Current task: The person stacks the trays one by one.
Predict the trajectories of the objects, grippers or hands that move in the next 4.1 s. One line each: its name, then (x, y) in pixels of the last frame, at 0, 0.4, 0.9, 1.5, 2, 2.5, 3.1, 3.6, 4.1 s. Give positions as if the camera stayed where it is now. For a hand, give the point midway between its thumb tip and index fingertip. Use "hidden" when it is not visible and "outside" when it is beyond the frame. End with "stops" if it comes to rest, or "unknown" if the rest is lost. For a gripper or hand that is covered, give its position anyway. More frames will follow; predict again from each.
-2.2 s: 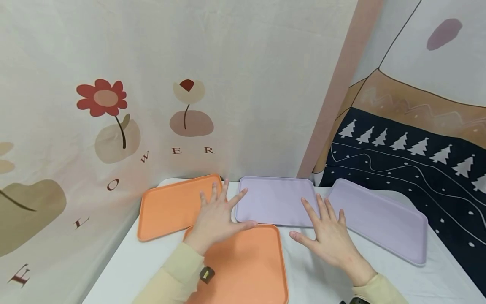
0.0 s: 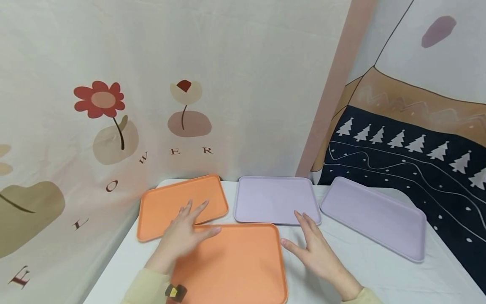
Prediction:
orange plastic tray: (230, 264) (230, 264) (230, 264) (230, 264) (230, 264) (229, 264) (228, 262) (232, 260) (243, 256)
left hand: (206, 213) (201, 217) (192, 221) (184, 225) (177, 235) (174, 241) (174, 245) (175, 245) (182, 239)
right hand: (282, 225) (281, 226) (277, 230) (272, 237) (271, 241) (273, 245) (274, 245) (278, 243) (289, 235)

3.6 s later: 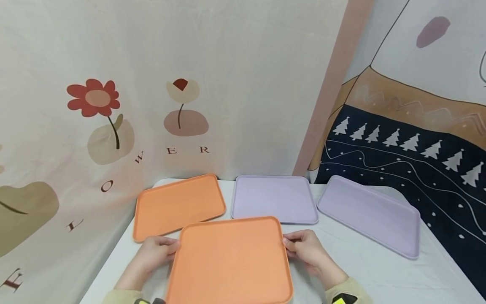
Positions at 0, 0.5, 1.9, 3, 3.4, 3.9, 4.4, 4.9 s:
orange plastic tray: (231, 259) (241, 255) (266, 246) (280, 247) (280, 250) (281, 255) stops
left hand: (172, 246) (179, 239) (204, 225) (218, 223) (219, 227) (221, 234) stops
right hand: (275, 242) (286, 234) (313, 228) (326, 232) (325, 236) (324, 239) (324, 240) (321, 242)

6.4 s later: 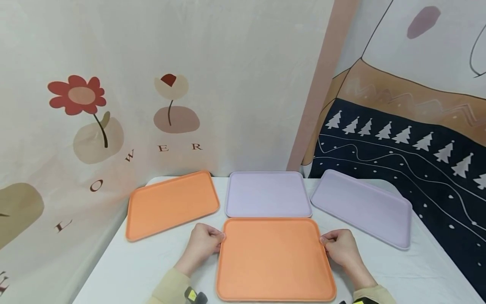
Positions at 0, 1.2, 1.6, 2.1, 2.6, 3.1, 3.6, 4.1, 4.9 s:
left hand: (217, 238) (217, 238) (217, 237) (215, 224) (217, 207) (218, 199) stops
right hand: (315, 241) (316, 242) (316, 241) (321, 231) (316, 214) (310, 207) stops

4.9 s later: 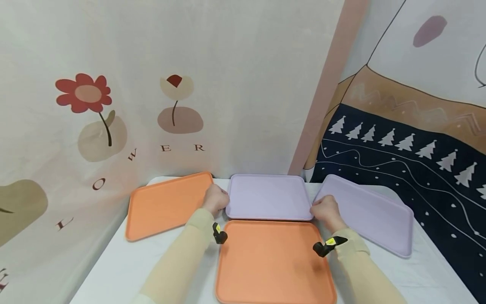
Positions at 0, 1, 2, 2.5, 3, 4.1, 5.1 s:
lavender plastic tray: (269, 197) (271, 193) (273, 194) (273, 197) (274, 201) (277, 213) (278, 232)
left hand: (218, 200) (220, 195) (218, 195) (215, 198) (216, 203) (216, 216) (216, 232)
right hand: (309, 212) (310, 209) (316, 211) (318, 215) (322, 220) (328, 233) (329, 255)

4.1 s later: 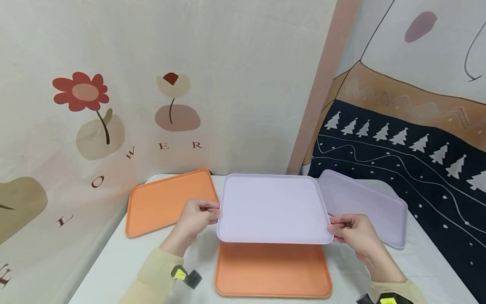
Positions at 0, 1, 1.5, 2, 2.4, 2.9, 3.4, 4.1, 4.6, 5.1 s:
lavender plastic tray: (274, 208) (275, 226) (273, 234) (272, 240) (272, 243) (272, 245) (272, 249) (272, 251) stops
left hand: (214, 211) (215, 228) (213, 236) (212, 242) (212, 245) (212, 249) (212, 252) (211, 255) stops
right hand: (323, 226) (324, 247) (323, 255) (321, 262) (321, 265) (321, 267) (321, 270) (321, 273) stops

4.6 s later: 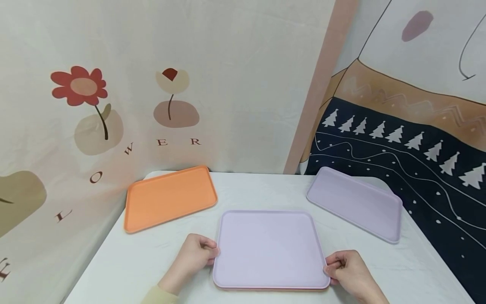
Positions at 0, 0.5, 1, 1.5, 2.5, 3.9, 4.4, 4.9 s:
left hand: (210, 252) (210, 252) (210, 252) (211, 252) (211, 238) (248, 193) (267, 190) (288, 194)
right hand: (319, 270) (319, 271) (319, 271) (319, 271) (329, 265) (377, 243) (391, 241) (398, 246)

